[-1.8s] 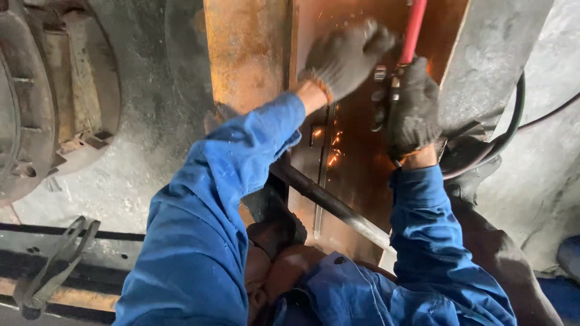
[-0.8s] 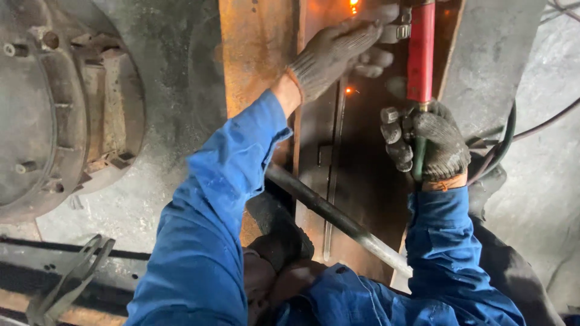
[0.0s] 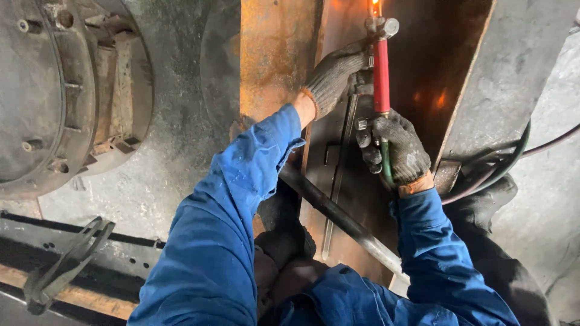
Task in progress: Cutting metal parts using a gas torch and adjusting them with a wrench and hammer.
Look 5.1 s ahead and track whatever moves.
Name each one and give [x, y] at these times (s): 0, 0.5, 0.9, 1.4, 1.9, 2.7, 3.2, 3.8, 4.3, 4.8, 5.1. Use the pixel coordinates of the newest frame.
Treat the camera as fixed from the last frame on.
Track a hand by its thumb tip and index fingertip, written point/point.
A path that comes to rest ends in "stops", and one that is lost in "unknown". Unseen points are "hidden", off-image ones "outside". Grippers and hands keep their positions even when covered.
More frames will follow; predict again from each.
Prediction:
gas cutting torch with red handle: [382, 72] [373, 77] [392, 63] [419, 63] [407, 67] [385, 69] [319, 91] [322, 98] stops
left hand: [369, 55]/[380, 47] [362, 55]/[373, 54] [373, 46]/[390, 32] [404, 47]/[410, 49] [387, 37]/[412, 47] [366, 38]/[370, 63] [253, 32]/[239, 37] [257, 21]/[252, 33] [276, 94]/[264, 86] [274, 107]/[264, 94] [268, 138]/[261, 121]
right hand: [377, 123]/[364, 119] [369, 122]/[359, 119] [396, 116]/[373, 104] [431, 128]/[388, 104] [420, 126]/[378, 103] [393, 122]/[364, 111] [323, 129]/[325, 131] [414, 80]/[423, 72] [392, 87]/[398, 83] [395, 102]/[399, 101] [392, 112]/[395, 112]

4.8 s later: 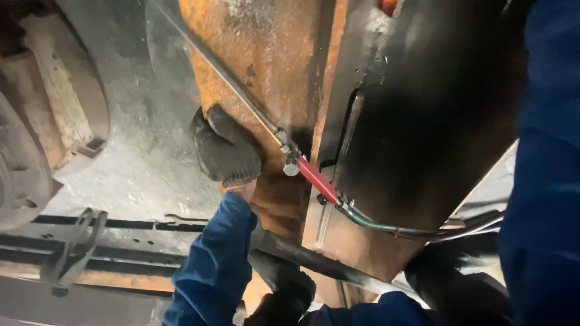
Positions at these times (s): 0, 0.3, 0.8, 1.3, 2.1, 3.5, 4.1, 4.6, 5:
short sledge hammer: hidden hidden [396, 53] [480, 139] [430, 92] [429, 116] [374, 105] [380, 63] [382, 78]
left hand: [260, 153]/[244, 135] [261, 164]/[248, 145] [233, 142]/[230, 130] [253, 155]/[242, 134] [230, 152]/[218, 137] [226, 162]/[215, 146] [224, 152]/[217, 138] [224, 162]/[211, 148] [221, 156]/[212, 142]
right hand: [408, 103]/[414, 94] [404, 106]/[408, 99] [395, 114]/[395, 109] [450, 142]/[486, 125] [432, 102]/[457, 91] [407, 139]/[417, 137] [353, 143]/[348, 132] [372, 77]/[375, 70] [372, 112]/[370, 99]

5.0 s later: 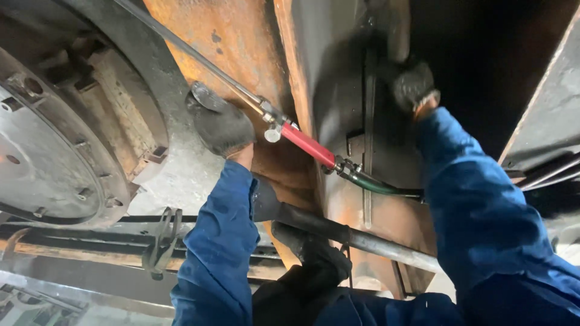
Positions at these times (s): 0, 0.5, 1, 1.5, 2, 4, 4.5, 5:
short sledge hammer: [398, 32] [386, 60] [390, 54] [387, 60] [368, 80] stops
left hand: [251, 135]/[243, 123] [241, 125]/[231, 112] [242, 116]/[230, 103] [231, 114]/[219, 103] [215, 99]/[206, 95] unknown
right hand: [391, 69]/[389, 56] [398, 104]/[397, 89] [425, 135]/[425, 118] [388, 120]/[389, 106] [358, 106]/[363, 87] [366, 243]/[363, 245] outside outside

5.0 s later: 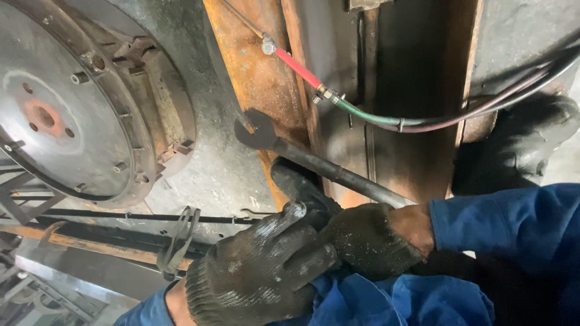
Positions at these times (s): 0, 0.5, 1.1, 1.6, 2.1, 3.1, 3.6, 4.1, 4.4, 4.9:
gas cutting torch with red handle: [296, 68] [296, 68] [296, 68] [296, 68] [296, 68] [280, 75] [255, 75] [247, 93] [238, 100] [260, 115]
small red lighter: hidden hidden hidden hidden hidden [168, 157] [264, 147] [281, 142] [281, 143] [208, 116]
left hand: [303, 284]/[330, 247] [303, 288]/[331, 263] [305, 287]/[331, 255] [300, 310]/[316, 294] [296, 315]/[311, 300] [147, 155]/[160, 154] [278, 151]/[262, 127] [284, 142]/[280, 132] [281, 140]/[278, 135] [209, 119]/[212, 111]
right hand: [209, 317]/[209, 317] [325, 248]/[318, 250] [365, 234]/[353, 239] [364, 236]/[351, 242] [359, 235]/[345, 242] [293, 95]/[300, 76] [265, 87]/[268, 82] [267, 103]/[267, 98] [245, 100]/[249, 98] [260, 113]/[262, 112]

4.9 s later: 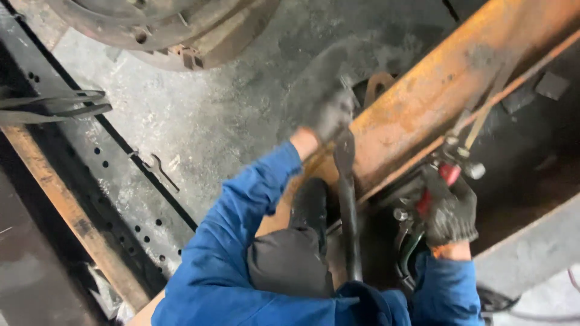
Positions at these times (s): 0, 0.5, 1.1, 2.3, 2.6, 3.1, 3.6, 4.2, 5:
gas cutting torch with red handle: [444, 178] [393, 192] [383, 195] [490, 185] [480, 184] [478, 183] [470, 182] [494, 187] [495, 196]
small red lighter: [347, 95] [325, 64] [342, 51] [410, 175] [414, 209] [414, 204] [407, 204] [420, 181] [505, 187]
left hand: [346, 98]/[352, 97] [331, 42]/[340, 41] [348, 27]/[359, 35] [423, 189]/[405, 184] [425, 225]/[402, 211] [425, 216]/[409, 207] [414, 220]/[401, 206] [441, 195]/[423, 188] [506, 207]/[543, 178]
right hand: [430, 170]/[428, 169] [378, 186]/[385, 184] [368, 191]/[376, 184] [467, 178]/[460, 180] [455, 174]/[456, 174] [450, 172]/[451, 173] [445, 174]/[446, 170] [462, 176]/[469, 170] [455, 181]/[461, 171]

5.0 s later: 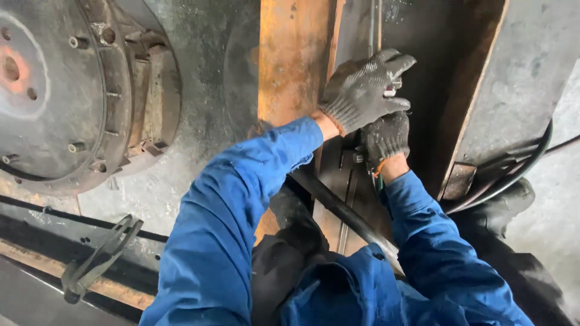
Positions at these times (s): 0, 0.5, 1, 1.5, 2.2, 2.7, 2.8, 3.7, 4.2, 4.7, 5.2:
gas cutting torch with red handle: [381, 107] [381, 111] [385, 106] [379, 110] [390, 107] [409, 95] [413, 90] [404, 93] [406, 93] [400, 92] [396, 92]
small red lighter: [390, 89] [390, 91] [398, 76] [395, 83] [419, 53] [357, 107] [349, 145] [355, 142] [371, 83] hidden hidden
left hand: [406, 104]/[410, 57] [407, 109]/[398, 83] [410, 96]/[394, 85] [410, 90]/[404, 73] [440, 60]/[422, 49] [384, 117]/[378, 99] [373, 159]/[371, 134] [374, 150]/[369, 134] [393, 84]/[388, 96] [380, 78]/[382, 90] [377, 42]/[378, 48]
right hand: [365, 108]/[366, 95] [363, 113]/[364, 108] [375, 108]/[375, 102] [372, 104]/[372, 93] [368, 141]/[359, 139] [405, 131]/[375, 137] [418, 127]/[384, 139] [408, 130]/[377, 132] [408, 130]/[378, 141] [399, 130]/[373, 139] [396, 127]/[369, 128]

